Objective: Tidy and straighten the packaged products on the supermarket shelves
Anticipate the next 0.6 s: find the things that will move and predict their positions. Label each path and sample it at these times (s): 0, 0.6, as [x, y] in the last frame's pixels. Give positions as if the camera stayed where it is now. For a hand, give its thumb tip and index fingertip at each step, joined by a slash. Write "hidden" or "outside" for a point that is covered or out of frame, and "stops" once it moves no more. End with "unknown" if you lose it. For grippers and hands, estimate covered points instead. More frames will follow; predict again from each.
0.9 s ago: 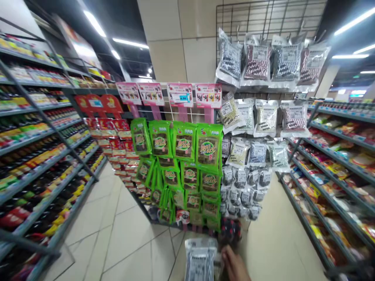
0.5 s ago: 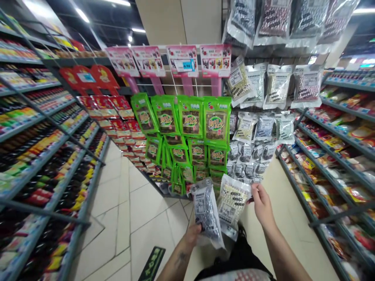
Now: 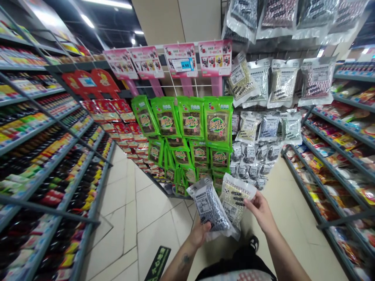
blue scouring sponge packet: [224, 198] [236, 180]
gold scouring sponge packet: [234, 202] [282, 185]
right hand: [245, 199]/[245, 191] [287, 186]/[287, 184]

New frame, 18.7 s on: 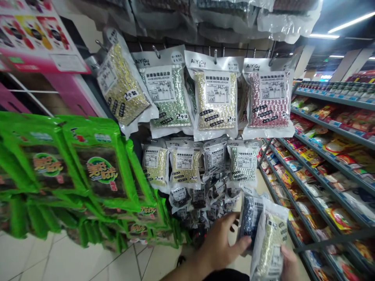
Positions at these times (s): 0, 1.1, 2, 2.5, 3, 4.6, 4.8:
blue scouring sponge packet: [251, 220] [222, 197] [214, 163] [217, 161] stops
gold scouring sponge packet: [271, 243] hidden hidden hidden [268, 230] [154, 167] [153, 167]
left hand: [247, 234]/[246, 218] [204, 199]/[200, 182] [207, 178]/[199, 171] [215, 180]/[209, 187] [221, 201]/[224, 187] [156, 187]/[164, 179] [155, 186]/[166, 178]

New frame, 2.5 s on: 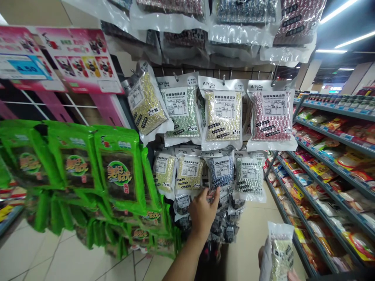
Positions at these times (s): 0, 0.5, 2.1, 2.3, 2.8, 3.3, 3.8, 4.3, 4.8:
gold scouring sponge packet: hidden [272, 248] [163, 173] [162, 173] [171, 215] [190, 187] [164, 174] [154, 171] [161, 169]
left hand: [218, 190]/[213, 196] [223, 211]/[227, 197] [163, 192]/[171, 185] [162, 191]/[172, 185] [159, 222]/[169, 214] [167, 196]/[194, 187] [158, 205]/[154, 186] [141, 212]/[137, 188] [172, 200]/[166, 170]

